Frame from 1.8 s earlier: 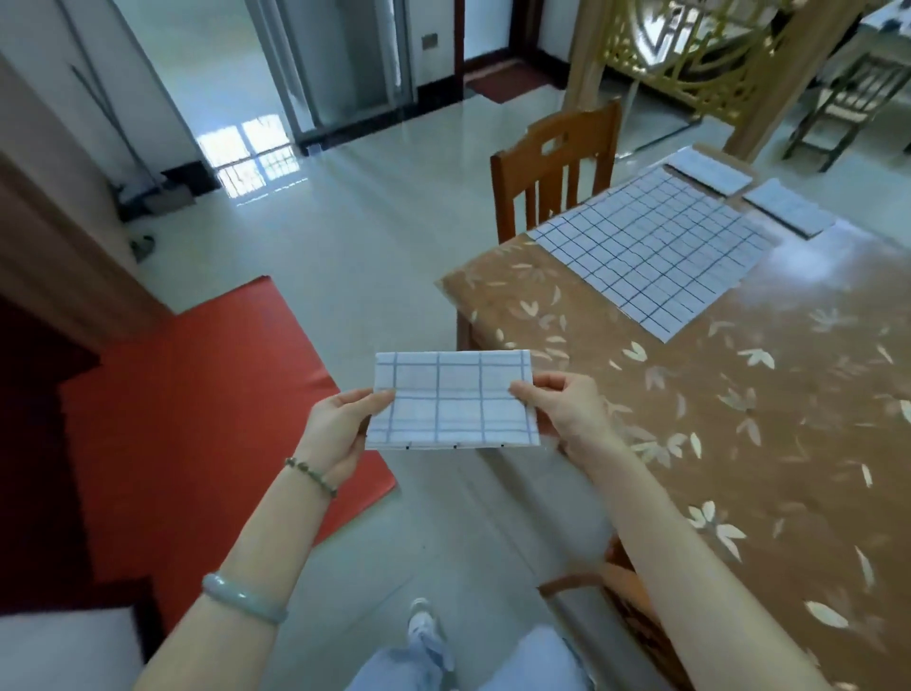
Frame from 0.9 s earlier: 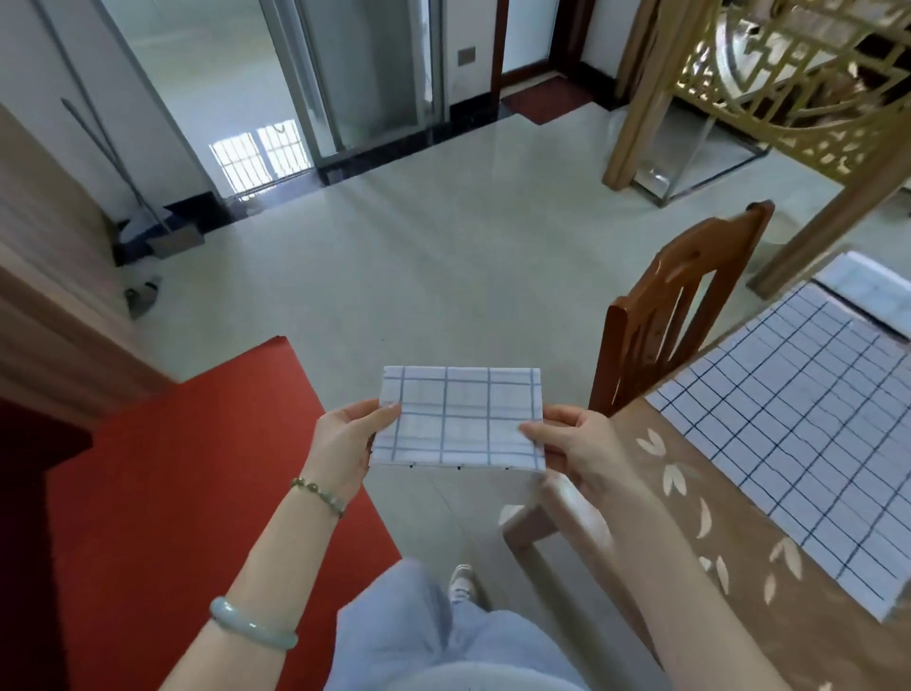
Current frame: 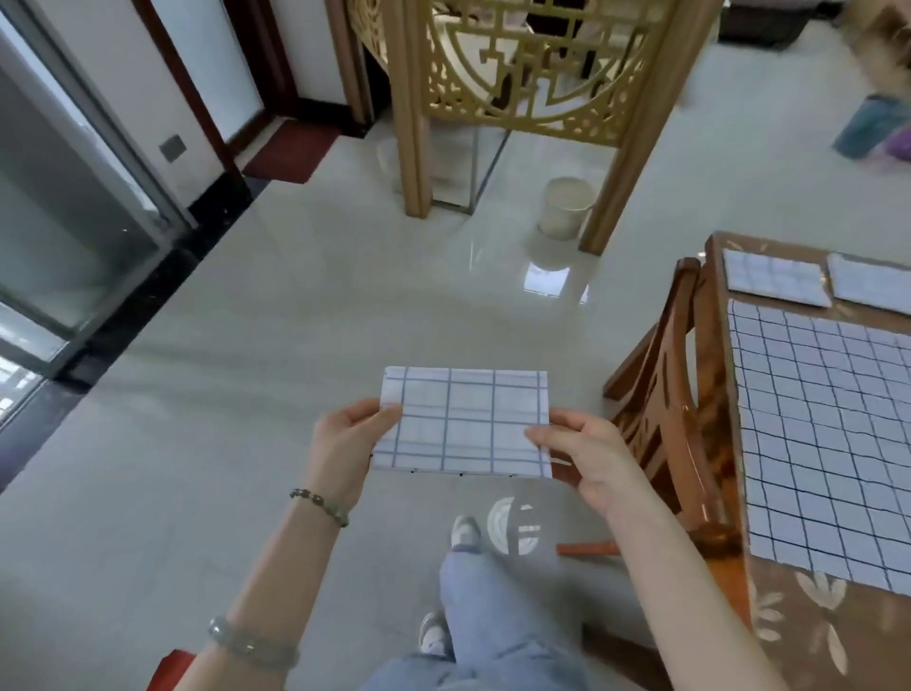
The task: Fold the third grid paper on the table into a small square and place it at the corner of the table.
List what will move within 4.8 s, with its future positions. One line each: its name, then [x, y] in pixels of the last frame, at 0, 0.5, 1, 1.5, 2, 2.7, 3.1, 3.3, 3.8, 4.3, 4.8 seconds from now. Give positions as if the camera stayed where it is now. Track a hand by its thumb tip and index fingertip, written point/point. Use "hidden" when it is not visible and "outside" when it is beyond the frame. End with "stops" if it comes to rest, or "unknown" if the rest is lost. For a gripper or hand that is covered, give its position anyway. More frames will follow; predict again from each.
small folded white grid paper: [463, 422] [501, 272] [563, 208] [620, 183] [747, 199] [882, 229] outside outside [907, 332] [848, 366] [843, 360]
left hand: [403, 409]/[406, 408] [460, 229]/[464, 236] [533, 158]/[538, 161] [609, 122]/[611, 130] [757, 130]/[755, 138] outside outside outside outside outside outside
right hand: [523, 434]/[523, 418] [543, 266]/[546, 260] [593, 188]/[597, 189] [637, 159]/[644, 165] [773, 181]/[781, 183] [893, 202]/[899, 205] outside outside outside [848, 315]/[833, 312] [841, 317]/[845, 310]

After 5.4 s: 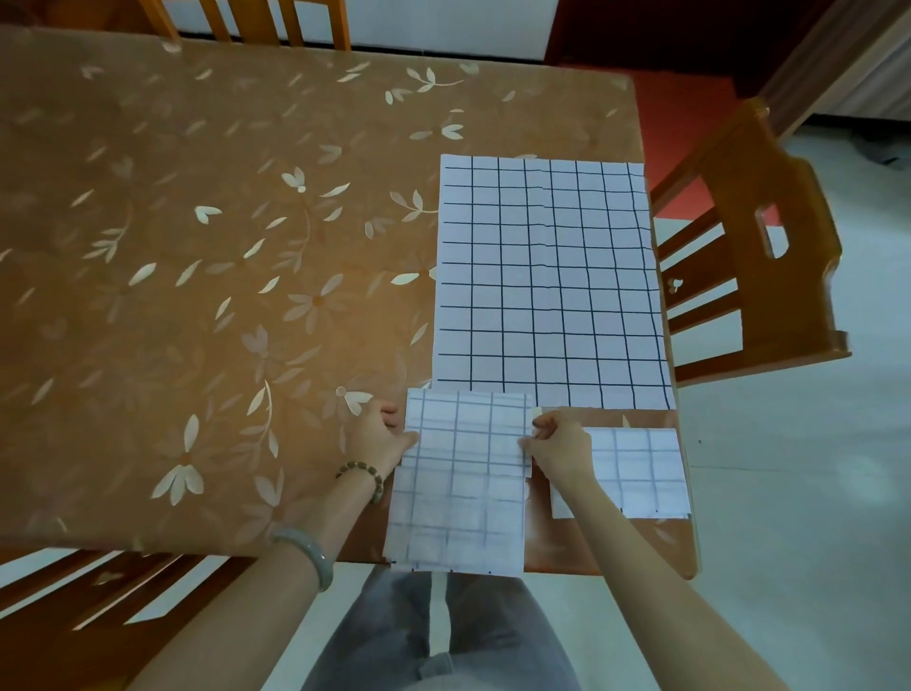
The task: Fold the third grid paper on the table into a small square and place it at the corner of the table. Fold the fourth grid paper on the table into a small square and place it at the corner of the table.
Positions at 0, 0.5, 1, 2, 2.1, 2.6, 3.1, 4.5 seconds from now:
left hand: [421, 433]/[396, 411] [473, 513]/[471, 446] [488, 491]/[475, 413] outside outside outside outside/[907, 98] [614, 249]/[558, 279]
right hand: [524, 441]/[534, 426] [543, 485]/[562, 447] [550, 474]/[573, 433] outside outside outside outside [585, 209]/[543, 202]

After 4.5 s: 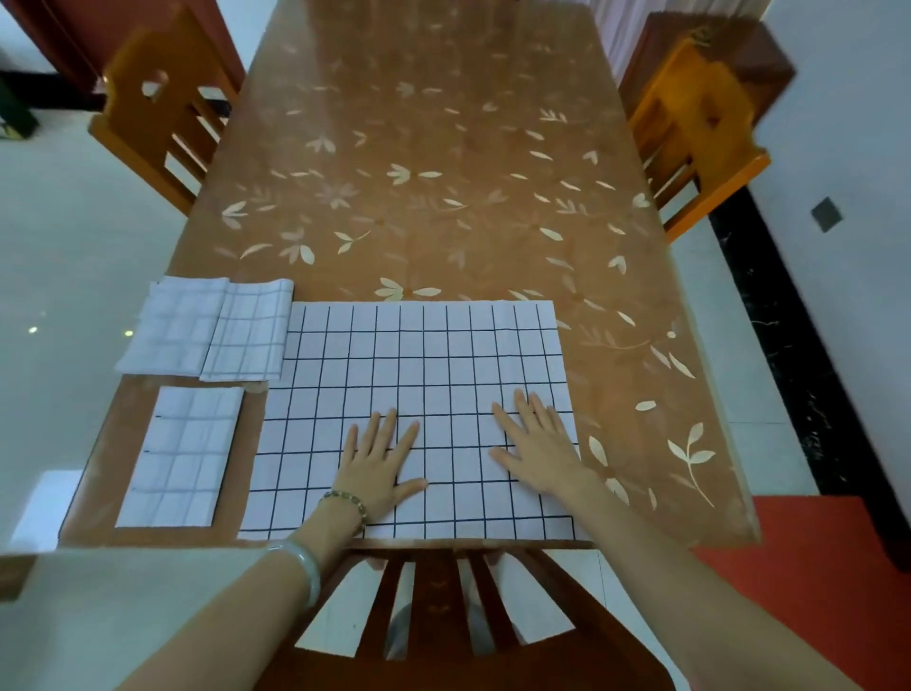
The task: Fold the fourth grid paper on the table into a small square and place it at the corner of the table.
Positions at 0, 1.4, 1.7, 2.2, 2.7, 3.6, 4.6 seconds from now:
white paper sheet with black grid: [419, 413] [486, 418] [477, 415] [517, 423] [538, 414] [532, 425] [532, 428]
left hand: [430, 469]/[408, 420] [363, 395]/[328, 391] [360, 378]/[345, 388] [490, 334]/[476, 340] [554, 350]/[537, 348] [492, 384]/[466, 359] [493, 353]/[472, 307]
right hand: [492, 445]/[499, 399] [472, 429]/[484, 367] [462, 425]/[477, 364] [515, 324]/[503, 333] [588, 364]/[587, 360] [604, 381]/[608, 389] [515, 352]/[518, 328]

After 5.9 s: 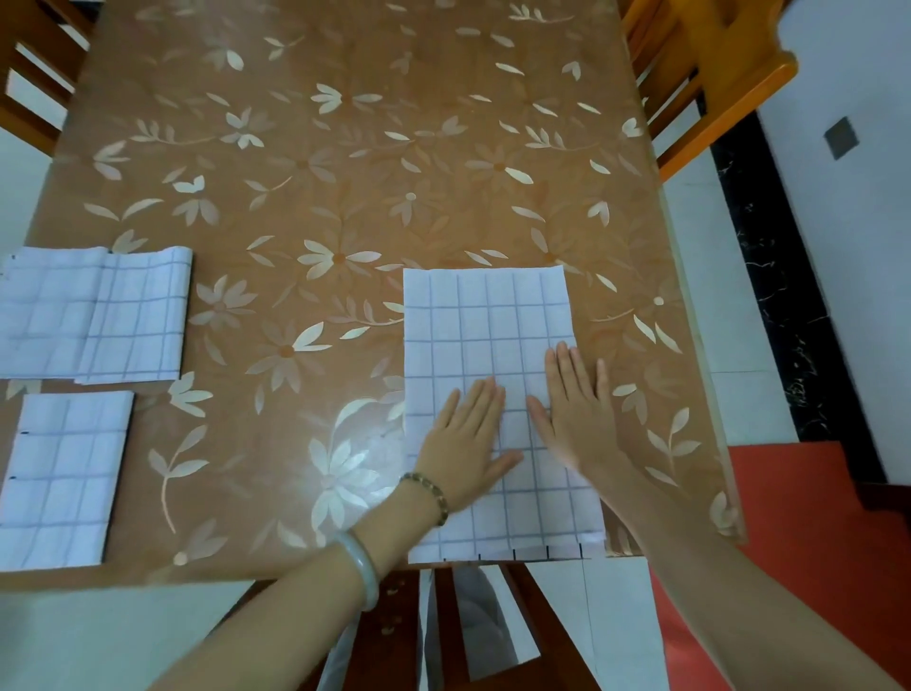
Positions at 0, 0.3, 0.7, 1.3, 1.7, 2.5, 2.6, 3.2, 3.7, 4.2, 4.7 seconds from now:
white paper sheet with black grid: [495, 407] [496, 405] [496, 405] [495, 408] [497, 410] [494, 412] [495, 413] [496, 393] [492, 378] [491, 408] [489, 416]
left hand: [521, 447]/[497, 390] [459, 458]/[415, 393] [449, 489]/[405, 406] [445, 505]/[401, 410] [434, 361]/[408, 327] [432, 294]/[407, 269] [428, 287]/[397, 262] [436, 263]/[438, 261] [401, 281]/[404, 270] [389, 419]/[406, 428] [393, 460]/[387, 449]
right hand: [533, 391]/[555, 360] [535, 392]/[557, 357] [441, 469]/[452, 417] [505, 418]/[522, 374] [470, 307]/[476, 279] [538, 305]/[560, 272] [539, 304]/[560, 274] [555, 269]/[566, 249] [586, 271]/[588, 273] [595, 419]/[580, 424] [567, 463]/[562, 456]

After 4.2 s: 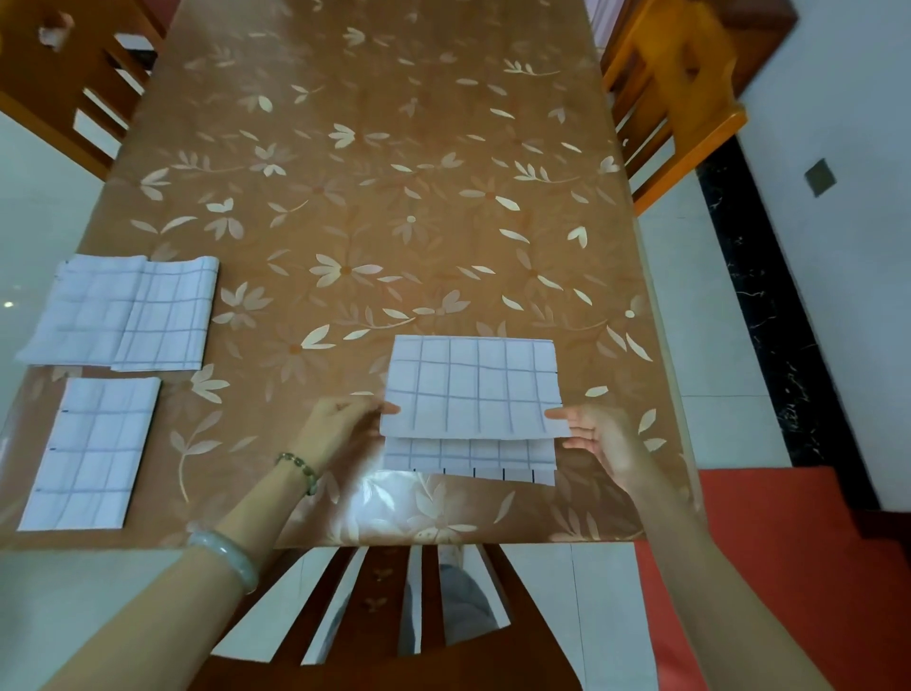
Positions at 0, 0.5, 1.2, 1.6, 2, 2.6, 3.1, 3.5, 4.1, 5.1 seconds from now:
left hand: [382, 405]/[397, 413] [385, 446]/[380, 435] [395, 445]/[392, 438] [397, 434]/[386, 427] [403, 432]/[390, 424] [399, 422]/[386, 415] [400, 414]/[388, 410] [397, 410]/[392, 408] [414, 424]/[433, 409] [475, 382]/[470, 340]
right hand: [565, 413]/[552, 417] [542, 453]/[537, 446] [536, 458]/[536, 455] [540, 449]/[538, 442] [540, 449]/[539, 442] [535, 455]/[537, 444] [535, 453]/[536, 444] [532, 456]/[535, 444] [517, 420]/[517, 405] [512, 382]/[546, 356]

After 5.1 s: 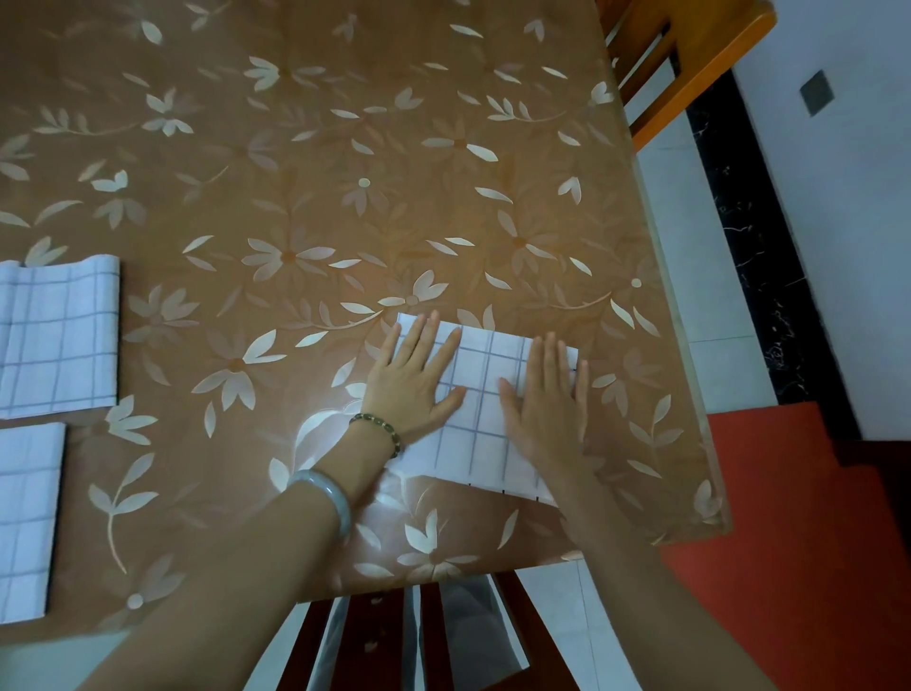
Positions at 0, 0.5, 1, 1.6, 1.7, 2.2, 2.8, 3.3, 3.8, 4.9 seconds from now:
white paper sheet with black grid: [480, 407] [479, 406] [478, 407] [476, 408] [476, 407] [475, 408] [482, 409] [446, 396] [423, 386] [423, 438]
left hand: [461, 383]/[451, 331] [465, 388]/[440, 333] [442, 377]/[412, 318] [438, 373]/[416, 316] [438, 374]/[417, 317] [433, 370]/[415, 319] [417, 409]/[376, 384] [383, 354]/[368, 358] [370, 413]/[371, 414] [337, 406]/[343, 400]
right hand: [506, 379]/[542, 342] [442, 352]/[457, 315] [533, 363]/[571, 327] [544, 397]/[583, 367] [504, 397]/[539, 359] [535, 445]/[569, 404] [494, 347]/[486, 330] [483, 352]/[484, 352] [481, 377]/[471, 365] [497, 405]/[483, 390]

